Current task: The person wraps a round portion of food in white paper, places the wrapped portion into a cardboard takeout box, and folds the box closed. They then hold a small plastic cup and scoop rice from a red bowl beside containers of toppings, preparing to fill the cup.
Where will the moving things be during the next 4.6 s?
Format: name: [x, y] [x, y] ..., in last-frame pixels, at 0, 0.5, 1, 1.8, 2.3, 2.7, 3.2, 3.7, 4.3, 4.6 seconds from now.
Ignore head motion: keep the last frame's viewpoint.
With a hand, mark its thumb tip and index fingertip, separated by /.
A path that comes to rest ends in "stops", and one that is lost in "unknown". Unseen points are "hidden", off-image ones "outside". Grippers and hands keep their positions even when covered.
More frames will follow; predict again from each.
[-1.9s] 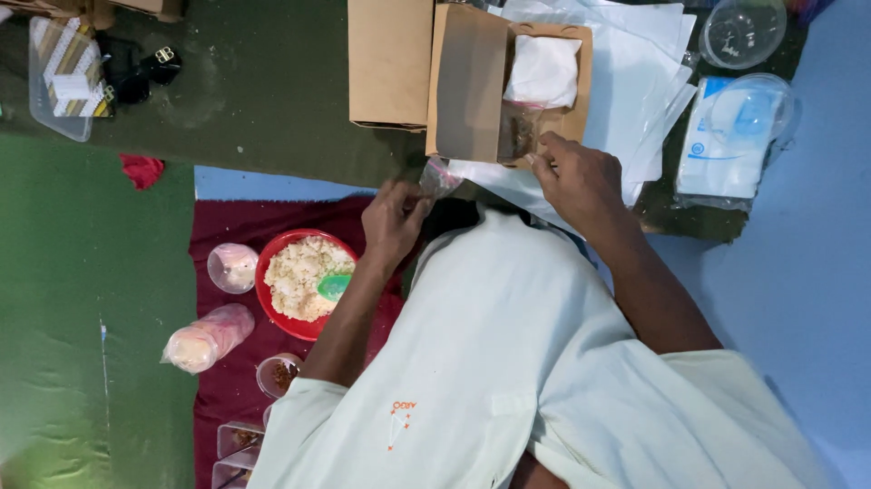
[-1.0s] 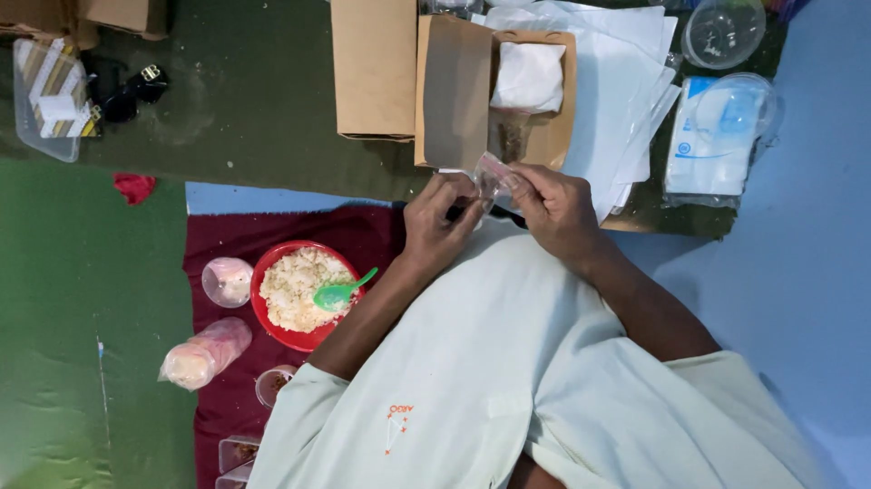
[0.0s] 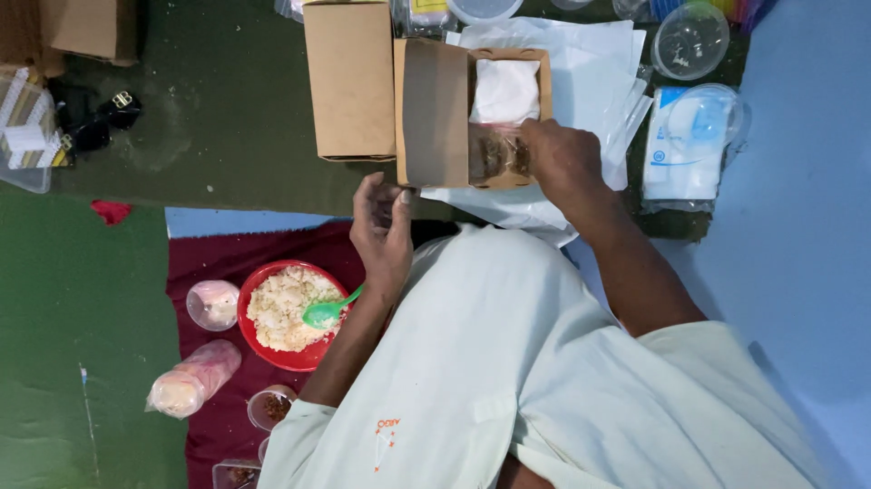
brown cardboard takeout box: [487, 115] [489, 115] [489, 118] [486, 123] [490, 118] [505, 115] [511, 122] [509, 126] stops
left hand: [401, 196]/[378, 176] [423, 196]/[404, 169] [445, 203]/[430, 194] [459, 196]/[452, 196] [458, 192]/[459, 181] [469, 195]/[467, 168] [473, 196]/[464, 165] [467, 195]/[462, 173] stops
right hand: [533, 139]/[533, 145] [535, 129]/[542, 116] [536, 143]/[531, 132] [536, 85]/[539, 69] [466, 46]/[454, 10] [507, 62]/[490, 19] [525, 60]/[517, 28] [549, 80]/[521, 30] [566, 94]/[542, 49] [566, 103]/[553, 60]

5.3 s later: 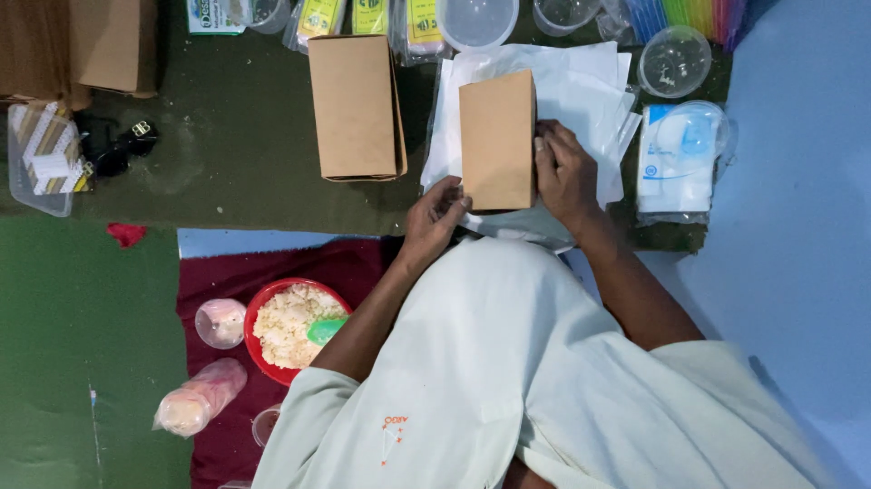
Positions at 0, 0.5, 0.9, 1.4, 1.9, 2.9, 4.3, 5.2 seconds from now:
brown cardboard takeout box: [497, 143] [498, 145] [499, 145] [500, 144] [496, 149] [494, 149] [349, 93] [282, 209]
left hand: [466, 200]/[457, 181] [467, 198]/[460, 183] [466, 198]/[459, 182] [466, 196]/[461, 182] [468, 199]/[460, 182] [471, 171]/[456, 151] [322, 121]/[301, 94] [303, 234]/[262, 226]
right hand: [534, 138]/[532, 125] [545, 151]/[541, 128] [532, 157]/[537, 149] [532, 118]/[546, 86] [518, 98]/[515, 87] [524, 136]/[530, 122] [382, 101]/[373, 80] [311, 197]/[294, 159]

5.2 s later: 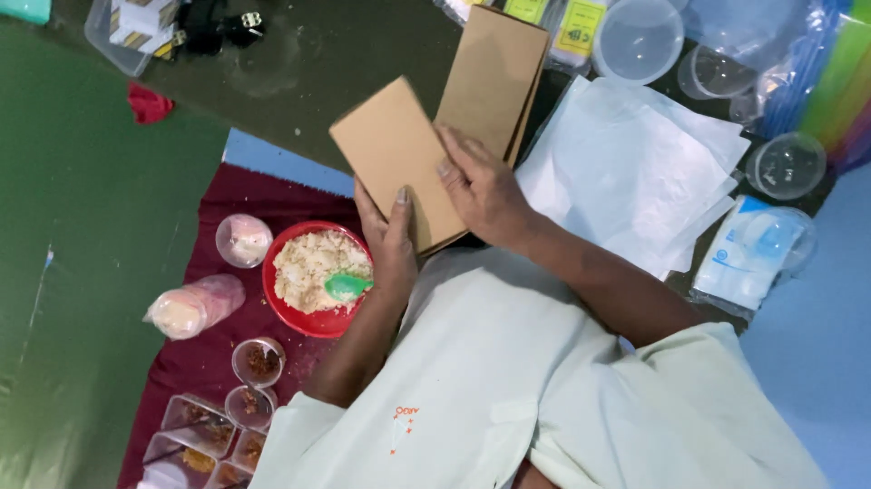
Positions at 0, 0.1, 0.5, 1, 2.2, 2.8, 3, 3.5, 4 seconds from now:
brown cardboard takeout box: [401, 163] [392, 182] [411, 203] [441, 184] [439, 169] stops
left hand: [402, 193]/[357, 169] [394, 203]/[365, 184] [406, 207]/[399, 210] [436, 195]/[419, 204] [442, 189]/[441, 211] [438, 191]/[438, 210] [461, 231]/[457, 232] [473, 259]/[474, 257] [492, 262]/[491, 265]
right hand: [438, 163]/[435, 120] [420, 179]/[416, 139] [446, 208]/[442, 182] [492, 194]/[501, 168] [488, 187]/[494, 204] [492, 187]/[495, 204] [508, 216]/[499, 211] [674, 361]/[656, 336] [838, 396]/[837, 374]

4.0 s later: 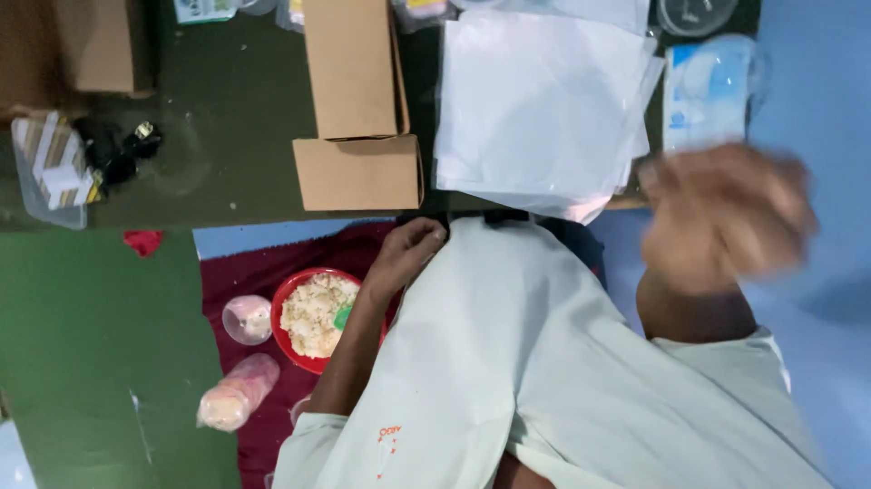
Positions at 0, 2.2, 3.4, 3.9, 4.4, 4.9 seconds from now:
small clear plastic cup: hidden [386, 305] [353, 357] [351, 354] [368, 370] [368, 356]
left hand: [440, 236]/[444, 239] [372, 305]/[373, 284] [372, 401]/[361, 390] [483, 409]/[487, 398] [506, 364]/[502, 356] [498, 353]/[504, 350]
right hand: [749, 217]/[729, 197] [499, 465]/[496, 434] [341, 347]/[332, 351] [338, 347]/[339, 346] [348, 364]/[343, 362] [351, 352]/[346, 347]

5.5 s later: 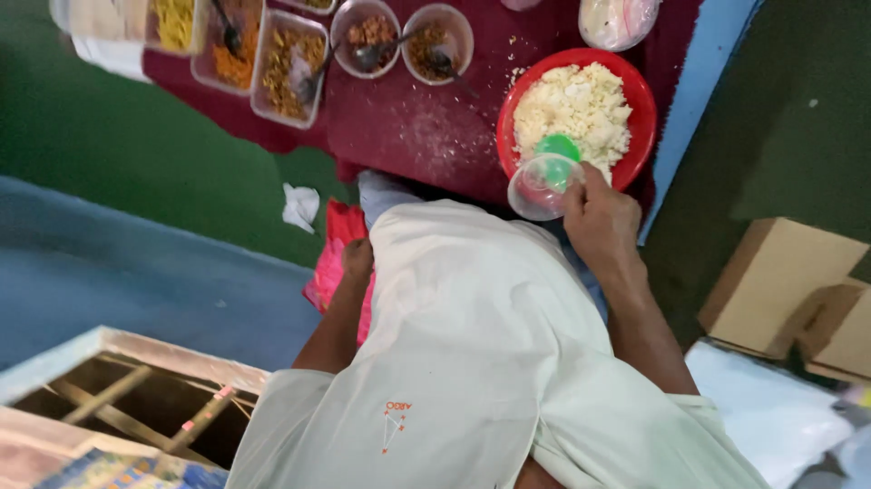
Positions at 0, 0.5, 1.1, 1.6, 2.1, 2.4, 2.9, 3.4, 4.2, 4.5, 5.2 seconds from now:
small clear plastic cup: [544, 187] [458, 177] [449, 146] [465, 141] [461, 156] [474, 156] [477, 147] [470, 151] [464, 154] stops
left hand: [370, 237]/[371, 239] [373, 160]/[365, 165] [417, 129]/[412, 125] [408, 119]/[405, 119] [404, 119]/[403, 117] [411, 131]/[410, 119] [444, 146]/[448, 133] [420, 132]/[414, 128] [415, 87]/[416, 81] [423, 85]/[424, 89] [421, 62]/[429, 50]
right hand: [573, 183]/[575, 168] [479, 174]/[484, 155] [467, 144]/[470, 129] [474, 146]/[476, 132] [473, 161]/[478, 155] [478, 167]/[488, 159] [476, 161]/[497, 151] [474, 162]/[482, 150] [471, 163]/[472, 164] [469, 161]/[471, 173] [470, 160]/[469, 161]

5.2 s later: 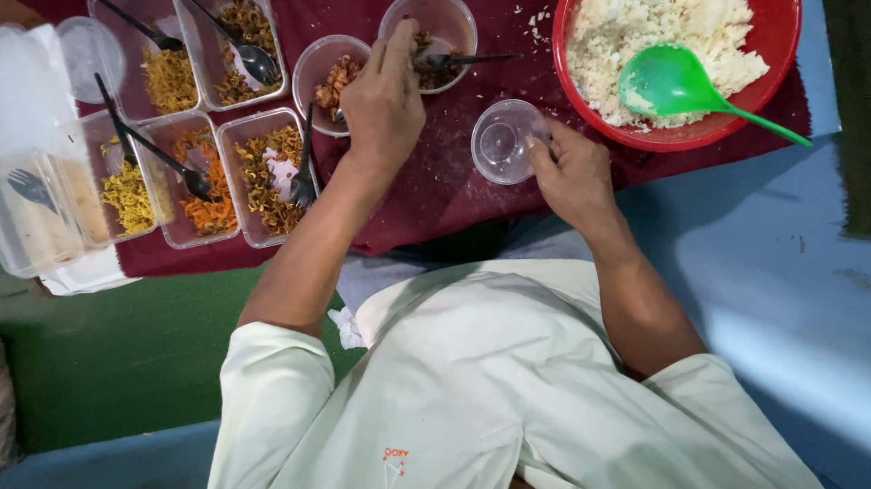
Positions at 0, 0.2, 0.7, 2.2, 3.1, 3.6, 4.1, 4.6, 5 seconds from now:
small clear plastic cup: [510, 141] [510, 140] [505, 137] [491, 144] stops
green plastic rice scoop: [689, 88] [689, 88] [689, 88] [689, 88] [689, 88] [689, 88] [645, 92] [656, 23] [625, 10]
left hand: [404, 54]/[408, 24] [398, 59]/[405, 21] [419, 137]/[420, 105] [438, 146]/[436, 133] [444, 148]/[444, 135] [443, 147]/[447, 134] [439, 153]/[444, 143] stops
right hand: [532, 142]/[530, 147] [533, 141]/[528, 140] [535, 142]/[535, 117] [608, 131]/[604, 126] [420, 288]/[424, 276] [454, 353]/[424, 347] [658, 114]/[697, 113] [691, 53]/[706, 38] [663, 64]/[665, 8]

